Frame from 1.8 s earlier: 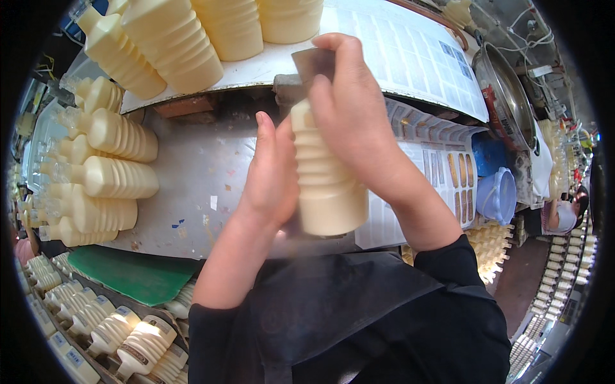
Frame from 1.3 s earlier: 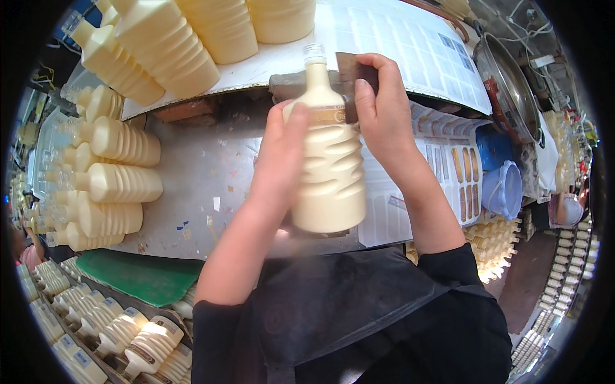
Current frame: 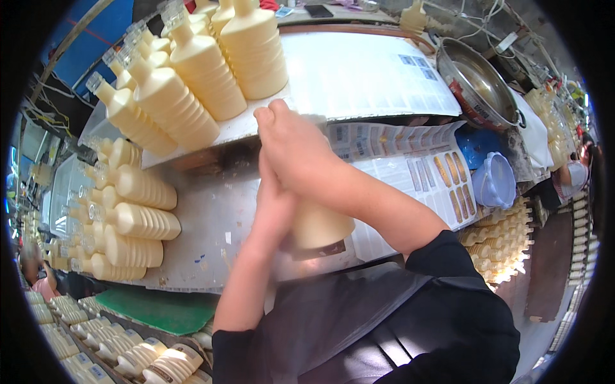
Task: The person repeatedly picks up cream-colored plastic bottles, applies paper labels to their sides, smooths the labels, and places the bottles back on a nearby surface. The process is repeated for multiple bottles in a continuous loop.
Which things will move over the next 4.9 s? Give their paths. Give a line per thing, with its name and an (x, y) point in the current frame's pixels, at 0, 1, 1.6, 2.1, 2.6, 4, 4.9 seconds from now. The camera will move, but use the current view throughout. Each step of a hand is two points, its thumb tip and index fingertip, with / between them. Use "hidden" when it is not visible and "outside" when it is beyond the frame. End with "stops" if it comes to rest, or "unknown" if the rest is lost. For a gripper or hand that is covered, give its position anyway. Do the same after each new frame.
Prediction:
cream ribbed plastic bottle: (317, 213) (311, 198) (304, 187) (301, 185) (299, 183) (302, 183) (309, 185)
brown flat scraper: hidden (288, 121) (421, 146) (412, 225) (435, 237) hidden (448, 174)
clear label strip with gold emblem: hidden hidden hidden hidden hidden (400, 142) (416, 150)
left hand: (315, 169)/(281, 135) (314, 194)/(274, 154) (311, 211)/(266, 176) (302, 216)/(263, 182) (295, 216)/(263, 186) (304, 220)/(265, 190) (304, 224)/(277, 189)
right hand: (274, 132)/(270, 123) (300, 129)/(298, 111) (423, 125)/(414, 121) (410, 193)/(407, 185) (442, 209)/(442, 197) (407, 139)/(407, 133) (433, 136)/(428, 132)

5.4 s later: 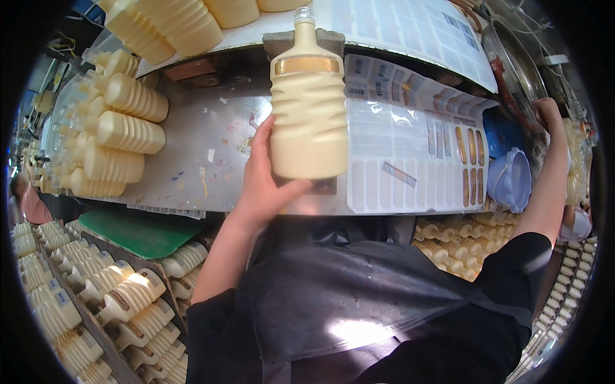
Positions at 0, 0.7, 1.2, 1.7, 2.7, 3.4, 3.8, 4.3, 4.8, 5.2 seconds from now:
brown flat scraper: hidden hidden (353, 217) (361, 201) (359, 203) (357, 201) (357, 200) (360, 201) (369, 197) (378, 191)
clear label strip with gold emblem: (442, 111) (444, 111) (313, 151) (314, 148) (315, 147) (315, 149) (316, 150) (316, 148) (318, 147) (341, 144)
left hand: (310, 180)/(270, 115) (309, 179)/(279, 117) (296, 145)/(275, 119) (280, 144)/(271, 119) (294, 151)/(273, 120) (304, 149)/(275, 120) (304, 150)/(275, 121) (290, 151)/(275, 121) (305, 171)/(271, 121) (328, 171)/(286, 129)
right hand: (533, 99)/(534, 105) (467, 103)/(460, 98) (334, 157)/(328, 153) (344, 145)/(345, 135) (334, 151)/(334, 139) (326, 151)/(339, 135) (328, 151)/(338, 135) (332, 150)/(338, 133) (348, 143)/(345, 133) (370, 133)/(353, 132)

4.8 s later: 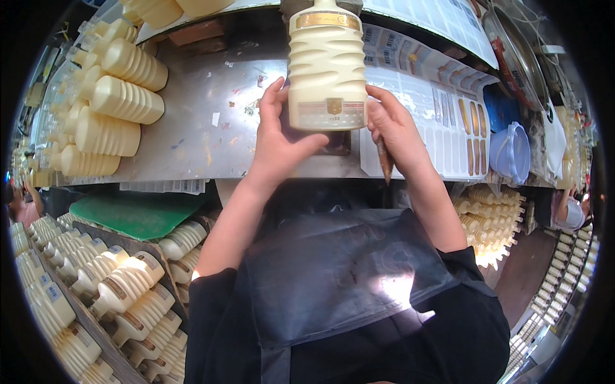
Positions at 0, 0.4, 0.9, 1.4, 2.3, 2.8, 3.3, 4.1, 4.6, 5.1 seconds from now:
brown flat scraper: (384, 157) (391, 154) (392, 167) (372, 168) (381, 163) (371, 168) (370, 167) (358, 112) (377, 130) (386, 107)
clear label strip with gold emblem: (333, 106) (356, 103) (328, 106) (324, 106) (320, 107) (319, 107) (322, 107) stops
left hand: (321, 129)/(285, 79) (344, 129)/(304, 83) (328, 134)/(290, 90) (314, 111)/(288, 87) (315, 116)/(286, 84) (318, 116)/(284, 86) (320, 116)/(287, 84) (314, 114)/(288, 82) (329, 115)/(286, 81) (320, 114)/(286, 84)
right hand: (365, 100)/(358, 95) (384, 94)/(363, 97) (379, 105)/(363, 96) (350, 111)/(357, 97) (368, 104)/(355, 95) (349, 111)/(354, 96) (352, 110)/(354, 97) (364, 111)/(371, 94) (382, 119)/(385, 106) (393, 92)/(385, 81)

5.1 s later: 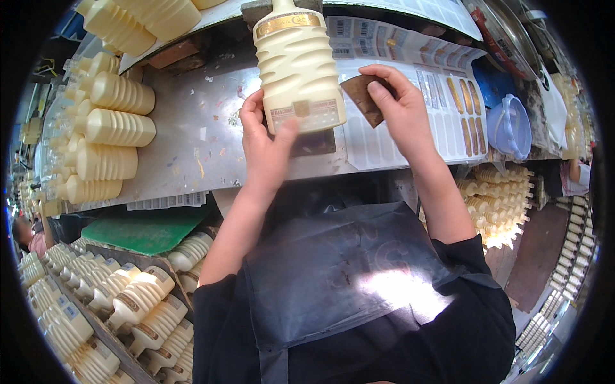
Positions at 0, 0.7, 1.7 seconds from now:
brown flat scraper: (365, 98) (356, 153) (355, 153)
left hand: (297, 116)/(263, 91) (270, 110)/(262, 92) (274, 102)/(263, 86)
right hand: (369, 82)/(360, 72) (325, 107)/(326, 95) (327, 108)/(327, 97)

